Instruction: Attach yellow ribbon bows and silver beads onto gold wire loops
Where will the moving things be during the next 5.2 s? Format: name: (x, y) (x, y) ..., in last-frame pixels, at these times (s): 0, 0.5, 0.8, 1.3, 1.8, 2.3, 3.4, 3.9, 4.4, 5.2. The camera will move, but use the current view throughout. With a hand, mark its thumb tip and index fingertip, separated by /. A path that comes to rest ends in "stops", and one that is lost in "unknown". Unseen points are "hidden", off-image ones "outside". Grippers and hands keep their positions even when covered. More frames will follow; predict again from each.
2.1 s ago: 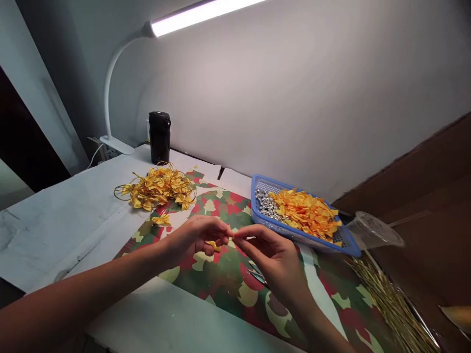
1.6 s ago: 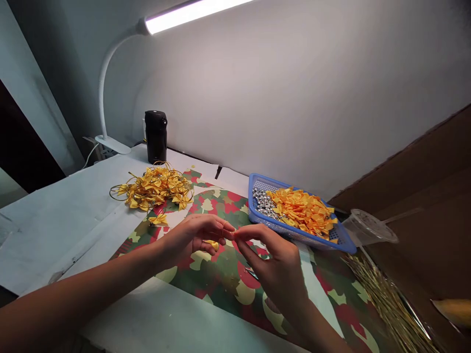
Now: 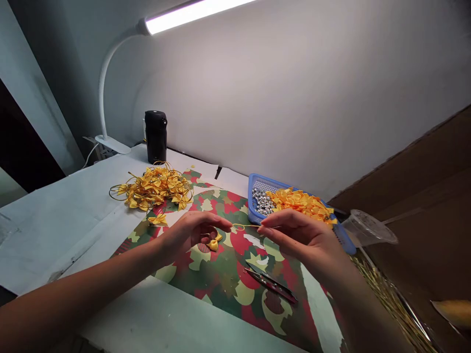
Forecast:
thin gold wire: (245, 226) (244, 234) (241, 239) (246, 243) (239, 244) (233, 240) (239, 239) (236, 245) (238, 245) (233, 251)
left hand: (220, 217)/(231, 228) (239, 250)/(230, 230) (240, 248)/(228, 240) (238, 241)/(226, 231) (236, 239)/(224, 226) (234, 232)/(228, 226) (233, 223)/(227, 228) (238, 247)/(223, 234) (232, 241)/(219, 228) (238, 253)/(225, 239)
right hand: (263, 229)/(263, 228) (252, 238)/(252, 235) (249, 239)/(248, 237) (264, 247)/(260, 248) (245, 253)/(239, 248) (234, 246)/(235, 254) (245, 242)/(244, 252) (237, 249)/(239, 258) (247, 255)/(252, 267) (230, 266)/(227, 263)

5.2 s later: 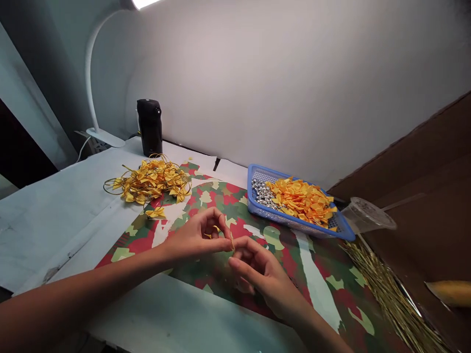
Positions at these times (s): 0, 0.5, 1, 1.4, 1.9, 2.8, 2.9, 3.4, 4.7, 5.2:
thin gold wire: (232, 242) (240, 241) (238, 247) (238, 247) (239, 248) (238, 250) stops
left hand: (237, 244)/(224, 231) (238, 244)/(227, 232) (244, 247)/(226, 236) (239, 243)/(224, 231) (241, 248)/(228, 236) (240, 249)/(225, 234) (238, 248)/(225, 234) (242, 256)/(229, 238) (238, 247)/(225, 232) (243, 254)/(228, 236)
right hand: (229, 257)/(226, 254) (245, 248)/(241, 257) (243, 254)/(236, 258) (246, 254)/(241, 262) (242, 255)/(237, 260) (243, 256)/(238, 262) (243, 257)/(239, 264) (245, 253)/(242, 259) (246, 256)/(246, 266) (243, 254)/(239, 260)

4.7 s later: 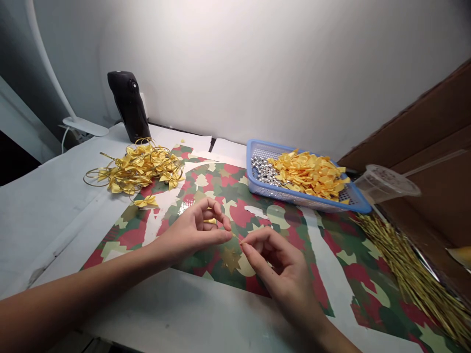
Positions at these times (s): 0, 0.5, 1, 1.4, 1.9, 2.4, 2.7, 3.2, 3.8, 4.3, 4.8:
left hand: (233, 232)/(218, 218) (238, 240)/(221, 222) (233, 231)/(224, 220) (232, 231)/(225, 222) (238, 240)/(226, 226) (238, 238)/(223, 225) (242, 240)/(223, 225) (240, 238)/(221, 223) (242, 250)/(229, 232) (238, 243)/(224, 228) (233, 237)/(220, 223)
right hand: (243, 242)/(244, 252) (239, 240)/(235, 246) (241, 238)/(238, 246) (240, 240)/(237, 249) (242, 239)/(238, 248) (245, 238)/(242, 245) (242, 239)/(239, 248) (241, 240)/(240, 249) (243, 245)/(239, 251) (245, 245)/(242, 253) (253, 238)/(250, 246)

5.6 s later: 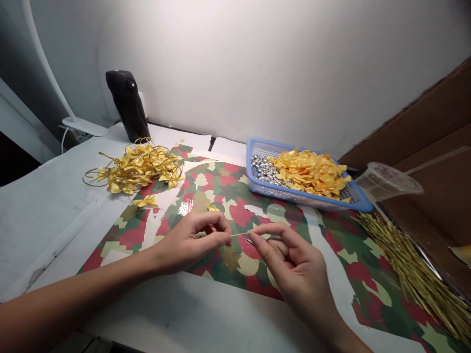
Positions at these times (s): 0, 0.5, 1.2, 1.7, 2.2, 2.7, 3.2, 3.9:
thin gold wire: (239, 234) (240, 237) (248, 255) (256, 228) (268, 215) (227, 225) (229, 217) (256, 217)
left hand: (230, 234)/(225, 247) (235, 239)/(232, 255) (225, 264)/(214, 274) (214, 214)/(205, 232) (213, 208)/(202, 225) (226, 224)/(213, 244) (198, 182)/(187, 193) (204, 184)/(194, 198)
right hand: (253, 234)/(249, 241) (248, 236)/(246, 245) (270, 250)/(267, 258) (308, 238)/(309, 262) (341, 215)/(336, 239) (226, 255)/(214, 237) (269, 246)/(247, 241) (358, 225)/(318, 217)

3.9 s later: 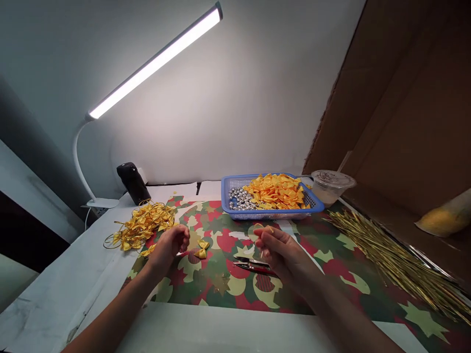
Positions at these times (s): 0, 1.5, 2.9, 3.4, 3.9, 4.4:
thin gold wire: (221, 243) (220, 267) (241, 274) (241, 275) (231, 285) (230, 281)
yellow ribbon bow: (202, 250) (202, 250) (235, 292) (234, 293) stops
left hand: (189, 228)/(185, 239) (215, 263)/(209, 271) (227, 281)/(228, 287) (227, 280)/(227, 285) (226, 282)/(225, 282) (225, 280)/(221, 281)
right hand: (261, 233)/(255, 233) (230, 254)/(234, 255) (237, 274)/(237, 285) (237, 277)/(237, 288) (237, 281)/(230, 290) (234, 285)/(228, 298)

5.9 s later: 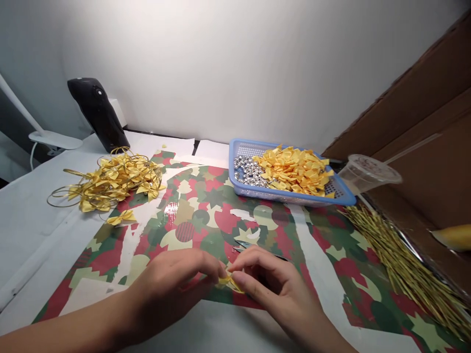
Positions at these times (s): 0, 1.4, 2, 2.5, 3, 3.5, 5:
thin gold wire: (229, 271) (267, 260) (231, 288) (209, 266) (205, 271) (204, 272) (193, 282)
yellow ribbon bow: (229, 281) (232, 289) (236, 311) (220, 300) (216, 295) (215, 297) (218, 310)
left hand: (210, 270)/(215, 288) (209, 275)/(212, 300) (225, 288)/(234, 286) (205, 246)/(204, 261) (205, 248)/(206, 262) (207, 244)/(207, 257) (209, 243)/(195, 259)
right hand: (233, 270)/(231, 282) (326, 220)/(317, 225) (237, 278)/(233, 286) (206, 232)/(208, 244) (246, 169)/(248, 174) (241, 176)/(243, 178) (212, 233)/(218, 229)

